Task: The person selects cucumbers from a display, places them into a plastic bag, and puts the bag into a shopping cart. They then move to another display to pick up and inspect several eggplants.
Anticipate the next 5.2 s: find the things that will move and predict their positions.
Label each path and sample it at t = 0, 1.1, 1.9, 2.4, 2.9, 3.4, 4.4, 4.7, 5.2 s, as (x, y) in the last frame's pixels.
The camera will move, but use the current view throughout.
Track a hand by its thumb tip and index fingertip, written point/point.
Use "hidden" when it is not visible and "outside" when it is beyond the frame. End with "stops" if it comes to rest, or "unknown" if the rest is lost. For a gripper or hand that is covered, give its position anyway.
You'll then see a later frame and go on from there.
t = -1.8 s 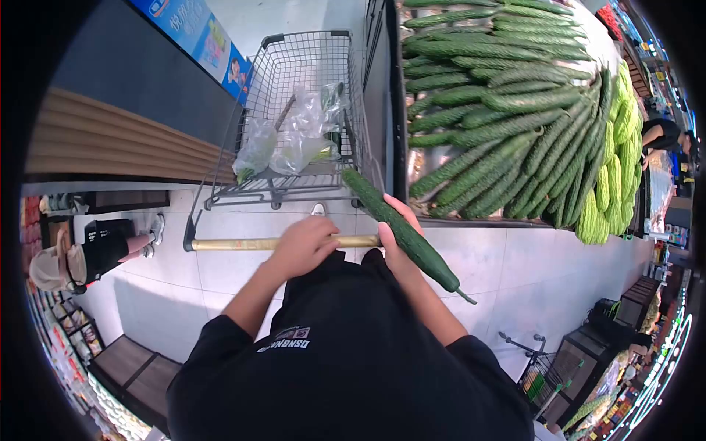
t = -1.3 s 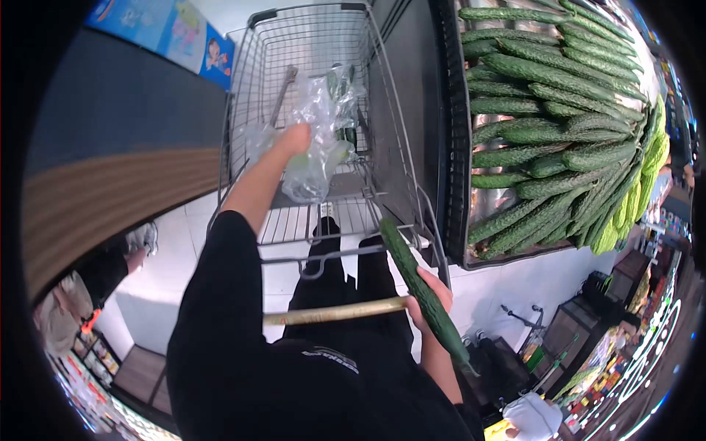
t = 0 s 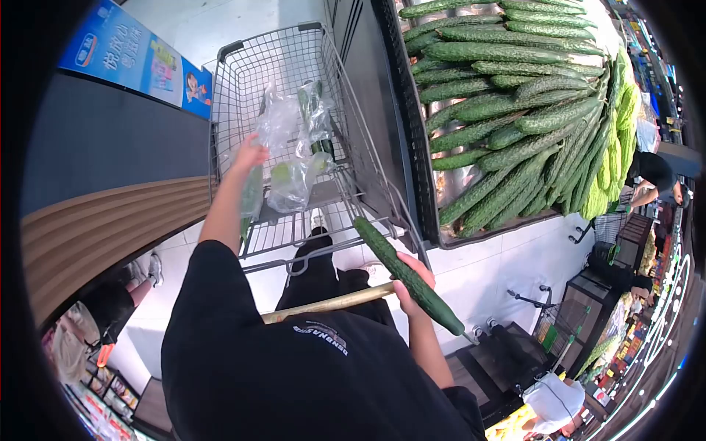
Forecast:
clear plastic bag: (279, 123) (303, 256) (536, 401) (529, 383) (544, 334) (577, 309) (628, 251) (578, 237) (573, 207)
dark green cucumber: (410, 278) (436, 332) (512, 370) (513, 363) (531, 325) hidden hidden hidden (558, 206)
left hand: (262, 145)/(260, 135) (331, 205)/(333, 193) (491, 433)/(500, 435) (515, 417)/(541, 413) (548, 346)/(561, 332) (595, 311)/(594, 308) (618, 278)/(616, 251) (572, 268)/(574, 223) (562, 230)/(558, 204)
right hand: (393, 282)/(401, 254) (421, 342)/(427, 306) (500, 374)/(505, 359) (492, 386)/(494, 373) (525, 354)/(524, 341) (564, 302)/(561, 288) unknown

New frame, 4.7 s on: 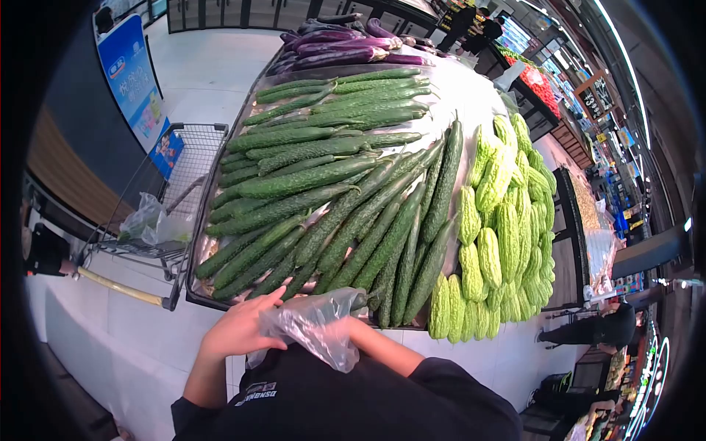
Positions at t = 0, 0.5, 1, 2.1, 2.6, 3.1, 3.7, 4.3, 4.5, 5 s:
clear plastic bag: (314, 322) (283, 271) (292, 266) (305, 250) (295, 257) (296, 253) (304, 253) (296, 241) (287, 237) (286, 239)
dark green cucumber: hidden (282, 275) (288, 262) (283, 243) (286, 250) (288, 244) (302, 247) (287, 237) (275, 245) (279, 260)
dark green cucumber: (445, 176) (445, 176) (449, 172) (425, 226) (447, 175) (445, 182) stops
dark green cucumber: hidden hidden hidden hidden hidden (403, 272) (400, 230) (388, 258) (385, 257) (378, 246)
left hand: (285, 352)/(283, 290) (286, 306)/(285, 275) (287, 289)/(287, 264) (300, 278)/(299, 251) (291, 286)/(291, 261) (293, 278)/(292, 257) (297, 282)/(297, 255) (295, 271)/(295, 247) (287, 251)/(285, 232) (286, 246)/(287, 235)
right hand: (301, 336)/(288, 317) (301, 299)/(300, 281) (438, 192)/(463, 179) (442, 221)/(420, 196) (433, 197)/(458, 181) (415, 210)/(440, 208) (389, 227)/(408, 219) (440, 211)/(416, 188) (436, 208)/(413, 188) (427, 195)/(405, 180)

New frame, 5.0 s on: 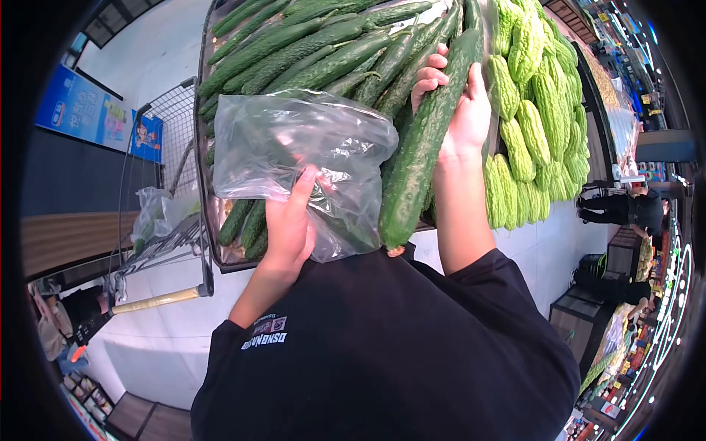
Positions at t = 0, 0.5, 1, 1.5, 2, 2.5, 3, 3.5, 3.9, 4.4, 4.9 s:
clear plastic bag: (306, 163) (302, 161) (298, 161) (298, 163) (293, 170) (297, 180) (318, 216) (372, 224) (436, 181) (402, 189) (390, 156)
dark green cucumber: (307, 193) (321, 183) (308, 163) (311, 170) (293, 186) (294, 196) (324, 229) (390, 221) (439, 190) (407, 198) (396, 149)
dark green cucumber: (428, 138) (357, 122) (350, 123) (389, 130) (462, 135) (458, 137) (452, 139) stops
dark green cucumber: (325, 68) (325, 68) (325, 68) (325, 68) (325, 68) (325, 68) (325, 68) (325, 68) (325, 68) (301, 83) (299, 155)
left hand: (309, 172)/(305, 158) (321, 169)/(322, 154) (349, 190)/(332, 153) (341, 184)/(331, 157) (296, 172)/(291, 159) (302, 184)/(295, 169) (340, 220)/(323, 206) (431, 235)/(406, 213) (344, 137)/(312, 104) (288, 113)/(262, 103) (261, 178)/(313, 218)
right hand: (477, 64)/(445, 48) (363, 45)/(345, 59) (362, 58)/(335, 60) (416, 110)/(377, 88) (455, 127)/(468, 127) (449, 130)/(472, 126) (451, 138)/(473, 117) (407, 274)/(389, 230) (427, 224)/(428, 197) (389, 219)/(400, 192) (401, 170)/(371, 141)

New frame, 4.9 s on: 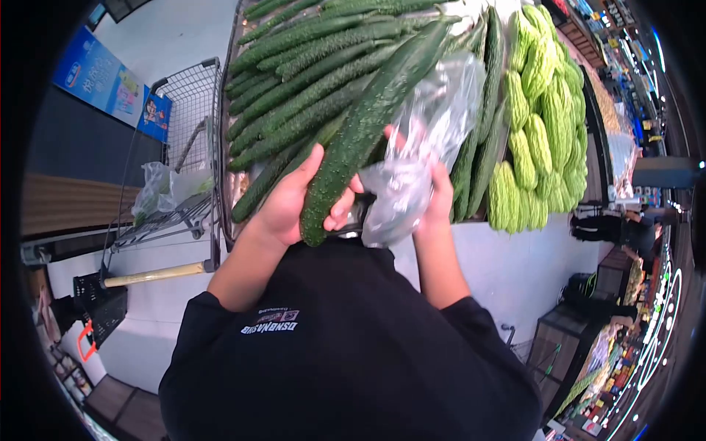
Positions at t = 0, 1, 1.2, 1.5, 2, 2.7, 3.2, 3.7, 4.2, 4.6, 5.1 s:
clear plastic bag: (425, 143) (440, 168) (434, 173) (433, 162) (433, 165) (432, 190) (481, 184) (527, 208) (537, 204) (536, 199) (528, 195)
dark green cucumber: (430, 138) hidden hidden hidden hidden hidden (486, 185) (529, 208) (538, 204) (539, 197) (530, 194)
dark green cucumber: (370, 119) (409, 155) (406, 154) (374, 167) (369, 171) (412, 169) (435, 174) (436, 145) (453, 126) (449, 130) (449, 130)
left hand: (311, 144)/(358, 186) (378, 209)/(373, 178) (381, 216)/(370, 177) (339, 189)/(393, 197) (328, 185)/(389, 200) (394, 245)/(384, 196) (412, 252)/(413, 208) (449, 196)/(442, 175) (463, 163)/(447, 138) (459, 162)/(450, 136) (420, 168)/(410, 152)
right hand: (435, 155)/(406, 129) (459, 137)/(427, 118) (458, 136)/(422, 117) (445, 142)/(411, 125) (447, 144)/(413, 120) (453, 166)/(418, 133) (474, 196)/(464, 162) (527, 224)/(517, 196) (533, 221)/(522, 204) (533, 218)/(522, 195) (525, 213)/(514, 191)

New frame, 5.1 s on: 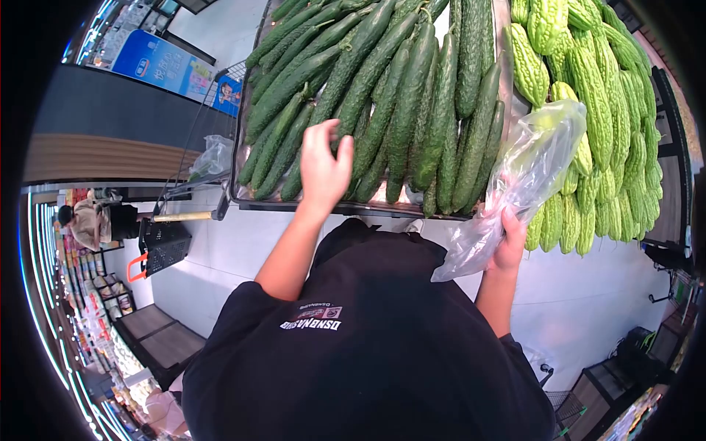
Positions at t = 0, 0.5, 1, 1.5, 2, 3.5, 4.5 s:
clear plastic bag: (518, 185) (470, 176) (379, 177) (348, 174) (297, 155) (298, 169) (298, 177)
dark green cucumber: (521, 185) (475, 172) (385, 170) (353, 167) (301, 150) hidden hidden
dark green cucumber: (287, 90) (287, 90) (305, 88) (257, 75) (254, 113) (306, 133) (317, 156)
left hand: (348, 140)/(336, 123) (267, 122)/(250, 111) (270, 118)/(259, 102) (226, 117)/(241, 106) (215, 127)/(239, 118) (252, 175)/(248, 145) (250, 195)/(257, 165)
right hand: (503, 211)/(501, 179) (465, 197)/(458, 178) (373, 196)/(369, 183) (331, 192)/(349, 168) (291, 175)/(295, 158) (279, 162)/(310, 140) (301, 169)/(302, 137)

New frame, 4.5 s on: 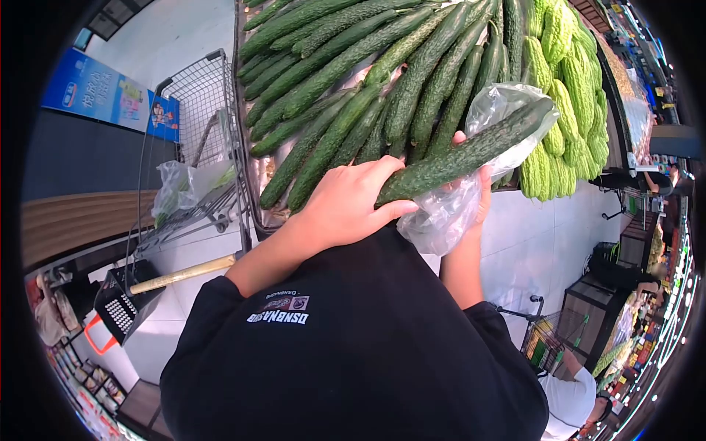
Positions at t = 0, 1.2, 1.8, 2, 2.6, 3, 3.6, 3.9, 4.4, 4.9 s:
clear plastic bag: (472, 176) (499, 196) (504, 198) (520, 202) (525, 188) (486, 184) (486, 183) (482, 187) (484, 196) (488, 196)
dark green cucumber: (466, 154) (488, 178) (490, 179) (509, 204) (516, 205) (475, 147) (463, 139) (472, 148) (481, 150) (467, 140)
left hand: (408, 208)/(398, 169) (411, 224)/(419, 181) (407, 227)/(418, 182) (408, 237)/(421, 185) (409, 227)/(426, 180) (403, 184)/(420, 181) (393, 164)/(413, 183) (398, 177)/(418, 187) (396, 190)/(423, 193) (388, 174)/(416, 186)
right hand: (492, 169)/(456, 134) (513, 191)/(503, 146) (522, 203)/(512, 149) (522, 217)/(510, 159) (520, 216)/(497, 162) (506, 169)/(472, 143) (508, 177)/(487, 142) (508, 173)/(480, 148) (507, 189)/(477, 145) (507, 206)/(484, 151)

